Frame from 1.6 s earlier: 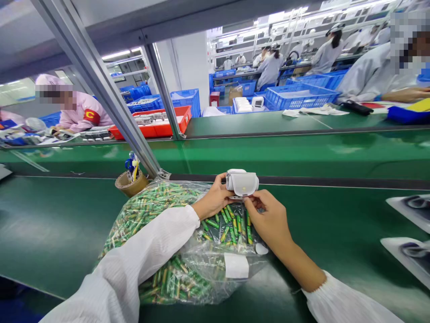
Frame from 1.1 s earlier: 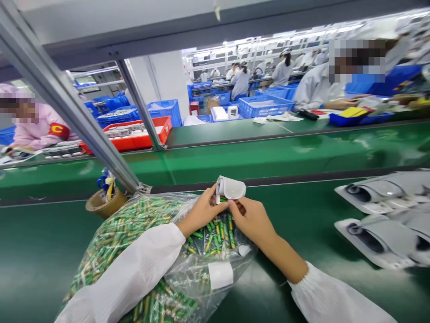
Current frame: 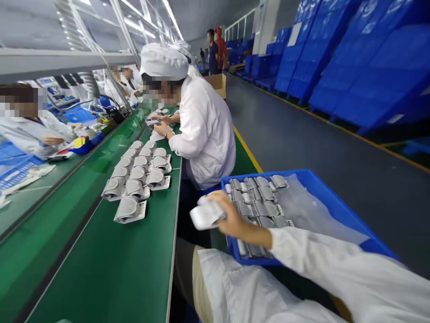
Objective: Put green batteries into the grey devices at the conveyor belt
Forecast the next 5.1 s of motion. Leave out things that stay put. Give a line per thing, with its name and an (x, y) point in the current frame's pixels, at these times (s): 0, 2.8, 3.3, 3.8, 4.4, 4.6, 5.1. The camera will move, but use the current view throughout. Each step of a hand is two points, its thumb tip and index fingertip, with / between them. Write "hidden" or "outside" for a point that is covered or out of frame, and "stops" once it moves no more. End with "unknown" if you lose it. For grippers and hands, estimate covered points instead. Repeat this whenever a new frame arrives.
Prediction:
grey wrist-cuff device: (129, 210) outside outside outside outside outside outside
right hand: (213, 219)/(207, 203) outside outside outside outside outside outside

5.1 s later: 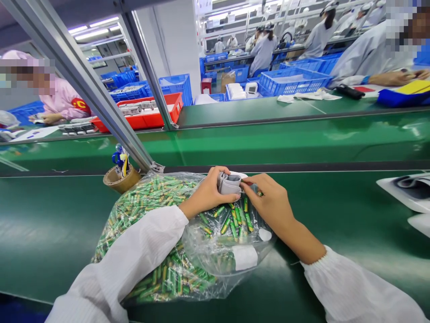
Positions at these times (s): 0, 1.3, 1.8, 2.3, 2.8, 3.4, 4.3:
green battery: hidden hidden (255, 178) (252, 177) (241, 177) (240, 175) (247, 181)
left hand: (239, 199)/(229, 175) (240, 193)/(227, 173) (236, 184)/(221, 168) (237, 185)/(222, 169) (236, 181)/(223, 170) (231, 174)/(219, 167) (237, 188)/(226, 175)
right hand: (244, 185)/(245, 184) (242, 187)/(239, 184) (253, 180)/(247, 170) (249, 182)/(252, 176) (244, 187)/(237, 183) (241, 187)/(239, 187) (242, 189)/(242, 179)

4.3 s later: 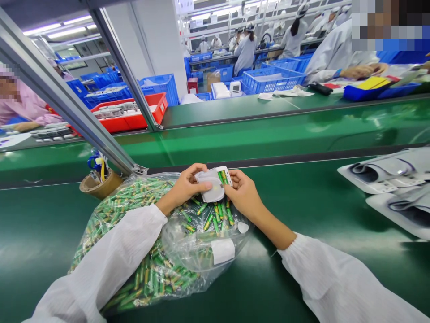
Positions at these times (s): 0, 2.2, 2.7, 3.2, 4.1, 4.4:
grey wrist-cuff device: (376, 174) (414, 154) (285, 156) (196, 169) (206, 175) (209, 176)
green battery: hidden hidden hidden (212, 190) (225, 187) (219, 187)
left hand: (214, 185)/(206, 173) (370, 159)/(349, 156) (279, 155)/(256, 141) (194, 166)/(186, 163) (210, 184)/(199, 168) (211, 185)/(203, 168)

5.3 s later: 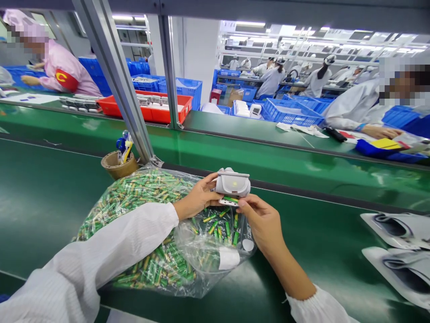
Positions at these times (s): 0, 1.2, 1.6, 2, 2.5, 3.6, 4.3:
grey wrist-cuff device: (232, 188) (237, 193) (226, 186) (223, 184) (235, 191) (238, 192) (242, 194)
left hand: (226, 197)/(225, 174) (229, 208)/(229, 180) (226, 196)/(219, 175) (226, 195)/(220, 176) (229, 207)/(226, 181) (232, 199)/(228, 177) (233, 204)/(233, 180)
right hand: (238, 201)/(240, 202) (235, 202)/(239, 197) (224, 216)/(218, 213) (228, 216)/(223, 211) (234, 212)/(229, 207) (246, 206)/(242, 206) (240, 201)/(248, 194)

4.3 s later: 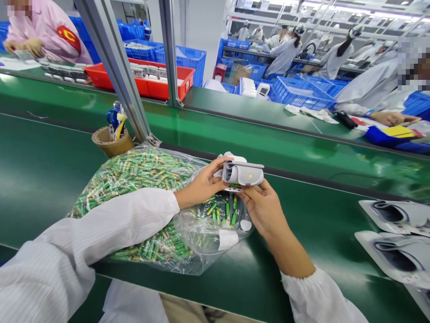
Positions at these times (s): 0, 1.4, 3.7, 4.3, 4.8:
grey wrist-cuff device: (243, 176) (255, 179) hidden hidden (249, 172)
green battery: hidden (235, 179) hidden hidden (231, 166)
left hand: (233, 186)/(234, 161) (238, 178)/(243, 169) unknown
right hand: (241, 183)/(248, 177) (236, 189)/(256, 163) unknown

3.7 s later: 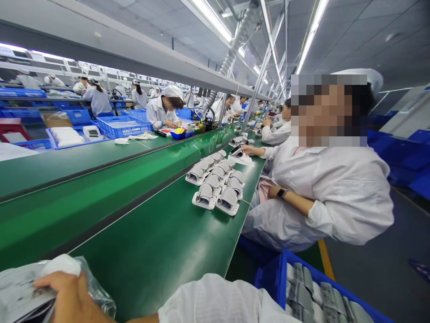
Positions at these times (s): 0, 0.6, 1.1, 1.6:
grey wrist-cuff device: hidden hidden (23, 319) outside

